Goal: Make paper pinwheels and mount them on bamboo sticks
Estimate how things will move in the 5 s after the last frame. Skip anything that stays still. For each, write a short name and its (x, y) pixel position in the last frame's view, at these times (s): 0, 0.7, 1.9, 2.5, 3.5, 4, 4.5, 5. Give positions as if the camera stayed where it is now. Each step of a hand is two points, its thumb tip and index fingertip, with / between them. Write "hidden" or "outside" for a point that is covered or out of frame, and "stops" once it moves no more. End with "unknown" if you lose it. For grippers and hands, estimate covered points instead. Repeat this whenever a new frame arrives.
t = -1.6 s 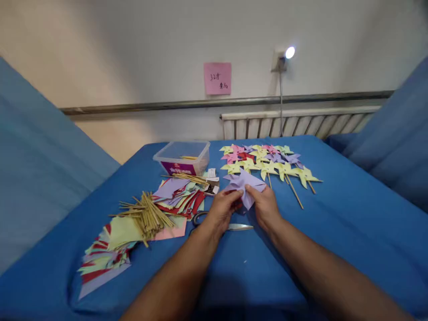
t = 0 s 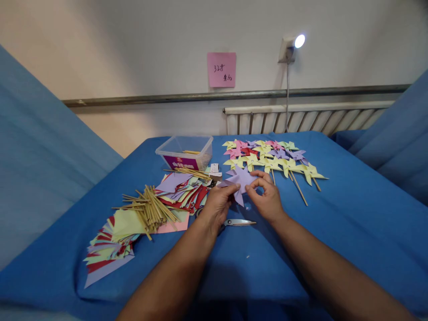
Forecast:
right hand: (248, 187)/(250, 192) (248, 189)/(250, 194) (242, 189)/(247, 185) (248, 180)/(253, 178) (245, 189)/(246, 192) stops

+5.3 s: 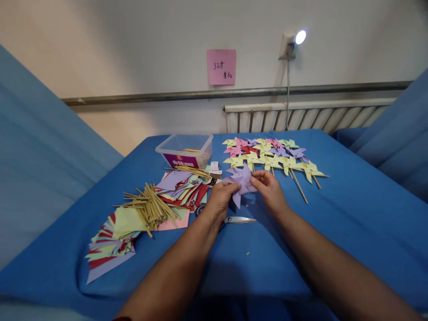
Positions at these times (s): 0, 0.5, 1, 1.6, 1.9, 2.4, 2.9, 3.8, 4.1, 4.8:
purple paper pinwheel: (241, 182) (244, 185) (236, 177) (208, 166) (209, 167) (209, 166) (206, 163) (226, 172) stops
left hand: (243, 186)/(241, 188) (248, 190)/(243, 193) (234, 179)/(230, 181) (211, 168)/(207, 169) (212, 169)/(208, 171) (212, 169)/(209, 169) (209, 168)/(205, 170) (228, 174)/(225, 176) stops
right hand: (250, 180)/(253, 177) (245, 185)/(250, 180) (252, 177)/(250, 178) (214, 184)/(214, 183) (211, 182)/(212, 184) (211, 183)/(210, 184) (223, 180)/(224, 189) (245, 203)/(242, 202) (243, 205)/(241, 204) (245, 201)/(243, 201)

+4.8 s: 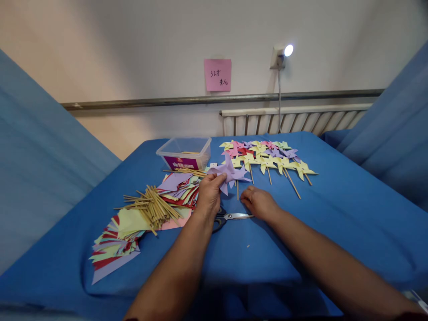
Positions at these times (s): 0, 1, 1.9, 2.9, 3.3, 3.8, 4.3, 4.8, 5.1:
purple paper pinwheel: (227, 172) (228, 172) (230, 173) (232, 173) (231, 174) (232, 174) (232, 174) (233, 174) (240, 176)
small metal pin: hidden hidden hidden hidden hidden hidden (253, 185) (255, 178) (240, 183)
left hand: (229, 174)/(226, 176) (229, 175)/(226, 177) (231, 175)/(229, 177) (232, 177)/(229, 180) (231, 177)/(228, 180) (232, 177)/(228, 182) (234, 177)/(230, 180) (233, 178)/(229, 182) (239, 183)/(235, 189)
right hand: (243, 200)/(242, 200) (242, 196)/(243, 198) (250, 195)/(246, 196) (250, 199)/(248, 199) (249, 198)/(247, 201) (251, 195)/(250, 197) (253, 193)/(254, 195) (255, 180)/(254, 180) (244, 184)/(241, 185)

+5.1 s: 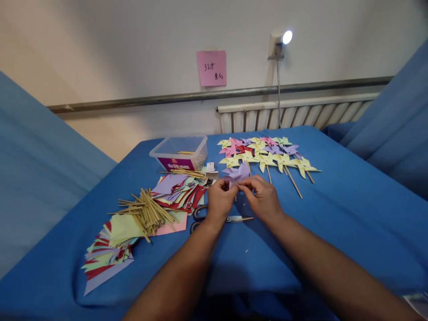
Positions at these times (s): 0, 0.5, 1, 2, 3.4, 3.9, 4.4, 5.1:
purple paper pinwheel: (237, 177) (238, 176) (239, 176) (240, 177) (240, 177) (241, 178) (239, 179) (245, 181)
left hand: (237, 183)/(233, 190) (241, 183)/(234, 191) (242, 184)/(234, 190) (243, 185)/(240, 189) (242, 185)/(239, 190) (242, 186)/(241, 185) stops

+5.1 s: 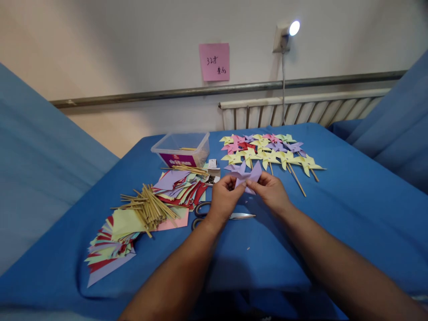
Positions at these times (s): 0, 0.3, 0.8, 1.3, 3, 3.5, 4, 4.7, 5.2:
purple paper pinwheel: (247, 178) (246, 177) (249, 176) (253, 181) hidden hidden (241, 199) (232, 175) (236, 174)
bamboo stick: hidden hidden hidden hidden hidden hidden (231, 156) (243, 192) (242, 198)
left hand: (247, 184)/(242, 184) (246, 182)/(240, 185) (246, 183)/(240, 176) (248, 191)/(254, 179) unknown
right hand: (245, 181)/(248, 179) (246, 181)/(246, 180) (249, 176)/(250, 174) (251, 178)/(252, 179) (198, 179)/(197, 174) (197, 178)/(197, 173) (225, 163)/(222, 161) (239, 184)/(235, 189) (237, 187)/(235, 192)

